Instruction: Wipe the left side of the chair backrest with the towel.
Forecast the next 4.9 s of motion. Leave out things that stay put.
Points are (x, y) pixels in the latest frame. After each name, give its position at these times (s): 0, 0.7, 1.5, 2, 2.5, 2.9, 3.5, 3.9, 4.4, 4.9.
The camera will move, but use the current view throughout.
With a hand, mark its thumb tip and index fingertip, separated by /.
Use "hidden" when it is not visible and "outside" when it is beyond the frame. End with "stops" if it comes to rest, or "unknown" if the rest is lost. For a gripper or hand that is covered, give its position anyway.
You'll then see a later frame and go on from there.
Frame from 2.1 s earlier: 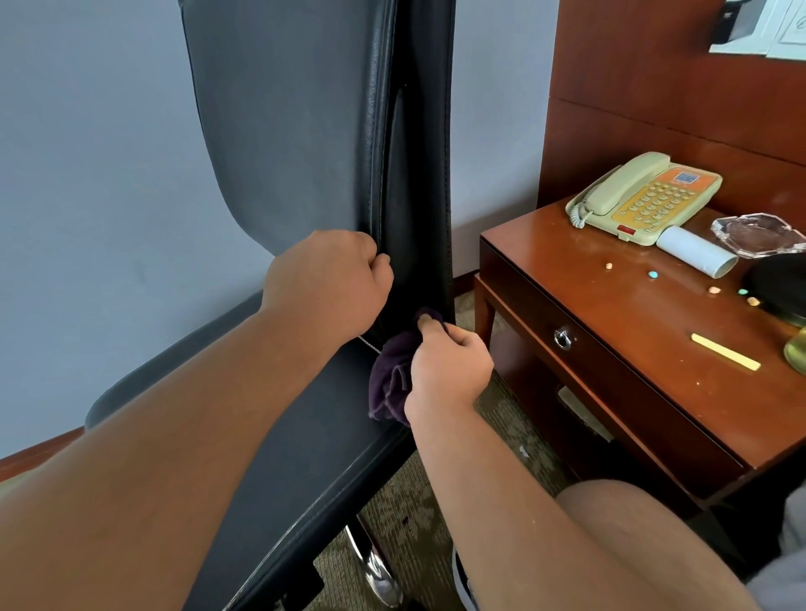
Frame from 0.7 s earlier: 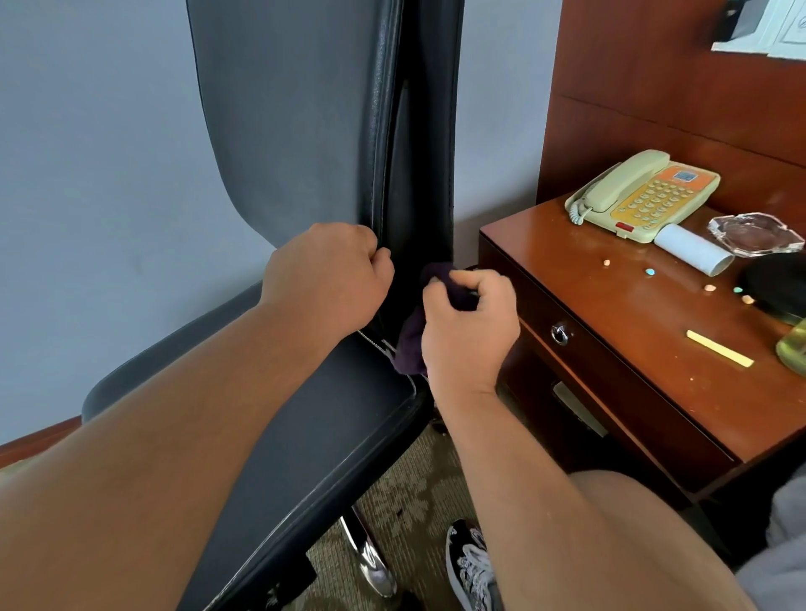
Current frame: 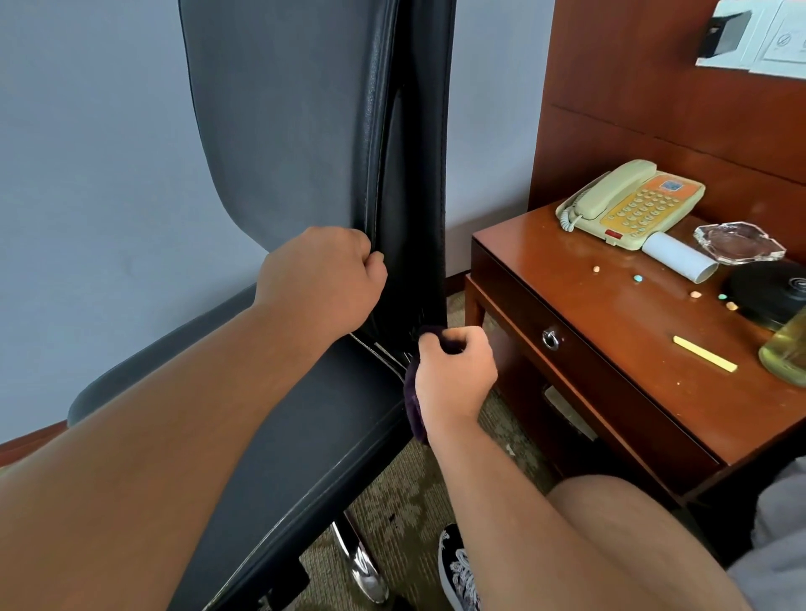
dark purple towel: (417, 384) (386, 375) (396, 359) (393, 349) (390, 377) (389, 384) (380, 379) (362, 357) (394, 389) (407, 397)
right hand: (430, 335)/(438, 334) (415, 311)/(421, 304) (415, 296)/(423, 317) (415, 299)/(418, 314) (419, 316)/(418, 325) (408, 347)/(410, 338) (400, 337)/(403, 329) (385, 323)/(387, 320) (410, 334)/(416, 332) (425, 346)/(430, 351)

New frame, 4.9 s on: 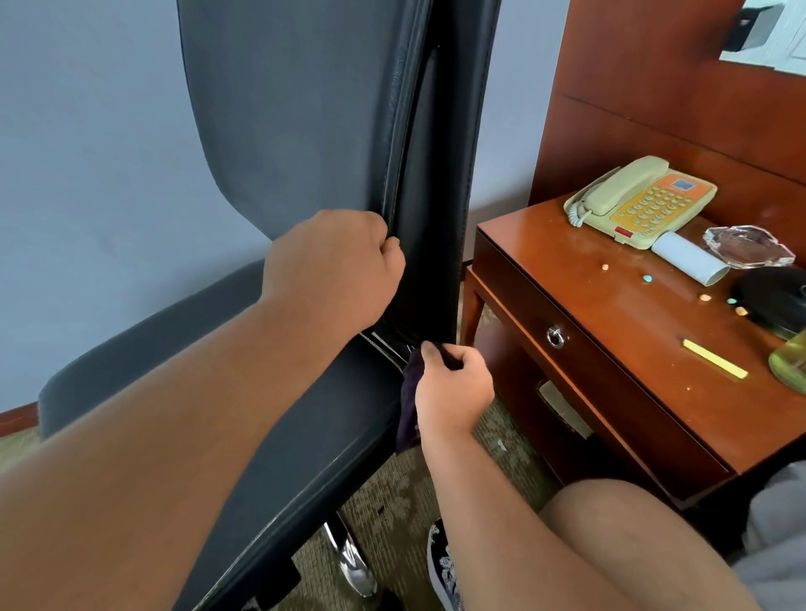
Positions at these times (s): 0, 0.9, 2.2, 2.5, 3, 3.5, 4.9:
dark purple towel: (411, 393) (446, 331) (426, 368) (431, 365) (414, 359) (413, 353) (419, 390)
black leather office chair: (340, 280) (333, 296) (318, 313) stops
left hand: (385, 229)/(357, 262) (387, 236)/(358, 270) (337, 397)/(305, 416) (338, 394)/(308, 412) (336, 394)/(308, 413) (335, 396)/(308, 416) (332, 401)/(307, 422)
right hand: (431, 341)/(436, 346) (469, 271)/(472, 267) (435, 344)/(442, 343) (439, 351)/(445, 361) (426, 335)/(432, 348) (425, 328)/(429, 341) (437, 356)/(437, 372)

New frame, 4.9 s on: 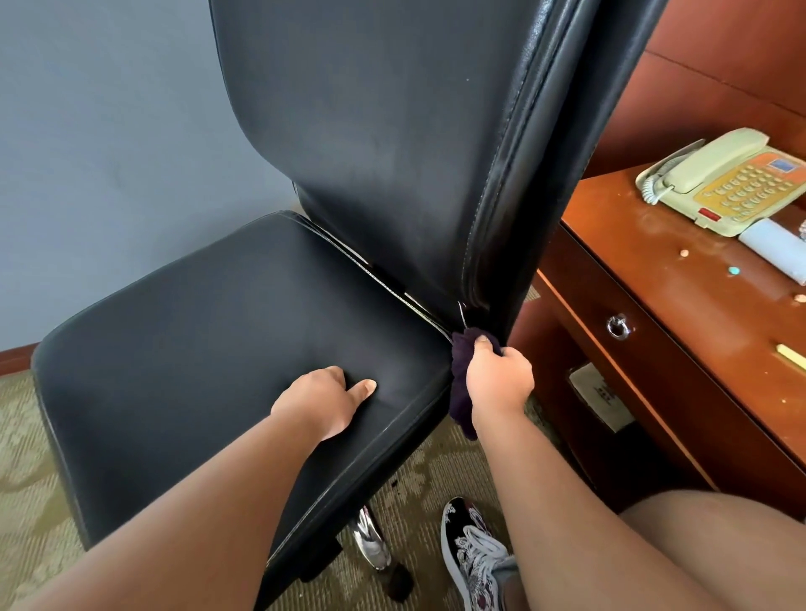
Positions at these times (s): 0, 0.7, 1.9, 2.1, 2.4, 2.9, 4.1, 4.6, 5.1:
dark purple towel: (462, 372) (461, 363) (463, 358) (465, 339) (463, 362) (471, 352) (494, 404) (477, 349) (471, 339)
right hand: (486, 337)/(483, 354) (474, 333)/(471, 347) (466, 338)/(470, 352) (471, 316)/(473, 324) (481, 330)/(481, 353) (484, 334)/(486, 344) (485, 395)/(493, 390) (469, 339)/(481, 353) (457, 336)/(466, 329)

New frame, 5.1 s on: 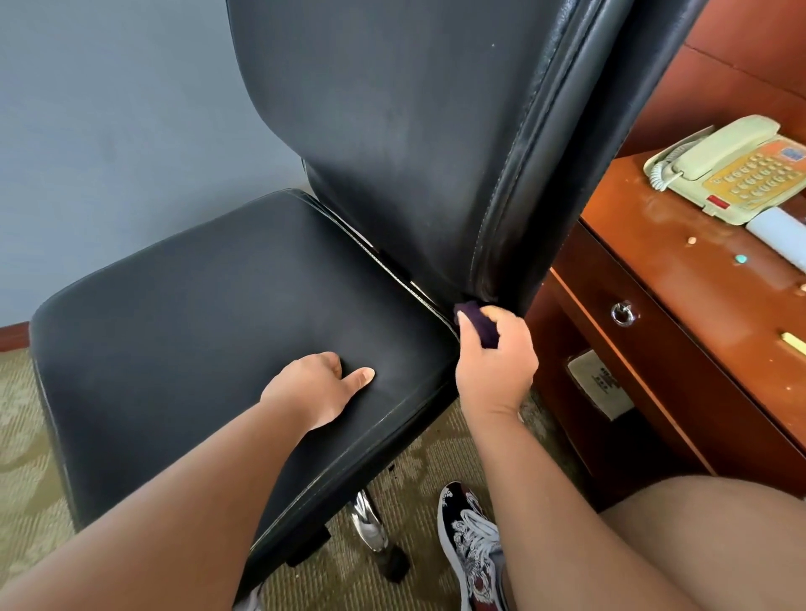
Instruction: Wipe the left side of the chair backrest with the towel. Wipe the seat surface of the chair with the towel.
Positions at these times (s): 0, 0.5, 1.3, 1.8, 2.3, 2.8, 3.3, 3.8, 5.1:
dark purple towel: (477, 322) (415, 338) (430, 346) (453, 347) (458, 343) (419, 326) (418, 391) (417, 334) (391, 307)
left hand: (368, 364)/(331, 386) (368, 363)/(333, 385) (348, 366)/(335, 385) (346, 367)/(334, 387) (347, 368)/(335, 387) (348, 367)/(335, 387) (347, 368)/(335, 388) (352, 362)/(340, 380) (323, 370)/(290, 328)
right hand: (463, 318)/(473, 312) (397, 343)/(404, 325) (377, 361)/(389, 332) (460, 339)/(466, 328) (460, 348)/(472, 331) (417, 321)/(427, 315) (429, 334)/(435, 322) (414, 306)/(427, 304) (384, 298)/(393, 294)

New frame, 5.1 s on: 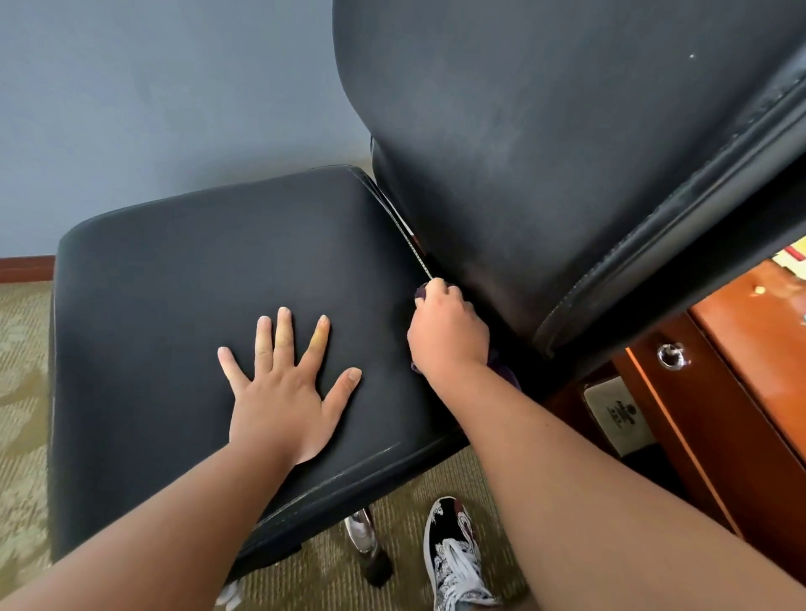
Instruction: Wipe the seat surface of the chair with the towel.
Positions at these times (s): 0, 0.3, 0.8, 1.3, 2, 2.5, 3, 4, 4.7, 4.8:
dark purple towel: (428, 309) (465, 334) (491, 364) (459, 340) (417, 286) (424, 295) (407, 274) (393, 251) (417, 278) (405, 270)
right hand: (422, 298)/(431, 295) (454, 348)/(470, 334) (435, 336)/(446, 295) (446, 357)/(450, 315) (413, 304)/(412, 272) (410, 314)/(412, 272) (400, 293)/(403, 258) (369, 261)/(391, 227) (383, 289)/(410, 254) (376, 273)/(402, 241)

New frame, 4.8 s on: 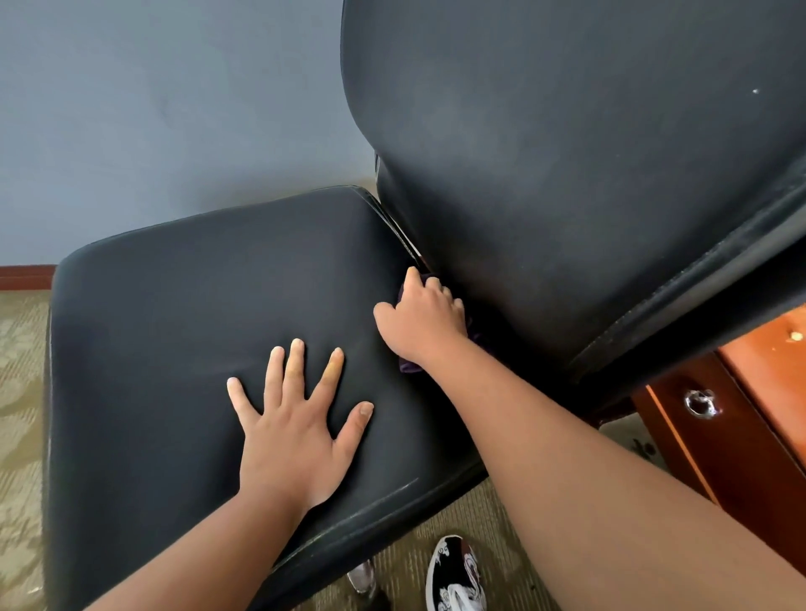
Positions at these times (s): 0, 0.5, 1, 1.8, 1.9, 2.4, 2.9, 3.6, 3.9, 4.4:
dark purple towel: (418, 300) (412, 310) (412, 300) (476, 374) (473, 372) (452, 320) (484, 339) (506, 397) (537, 399) (536, 407)
black leather office chair: (411, 268) (413, 271) (412, 273) (418, 275) (418, 274) (402, 266) (411, 264) (425, 276) stops
left hand: (363, 401)/(334, 352) (366, 398)/(335, 350) (366, 398)/(335, 349) (372, 396)/(337, 348) (372, 396)/(337, 348) (371, 395)/(338, 347) (379, 390)/(342, 344) stops
right hand: (388, 303)/(416, 269) (380, 323)/(425, 288) (365, 303)/(411, 268) (460, 395)/(491, 353) (457, 394)/(484, 351) (384, 290)/(408, 253) (415, 314)/(434, 278) (492, 427)/(495, 381) (555, 367)/(575, 354) (569, 367)/(581, 366)

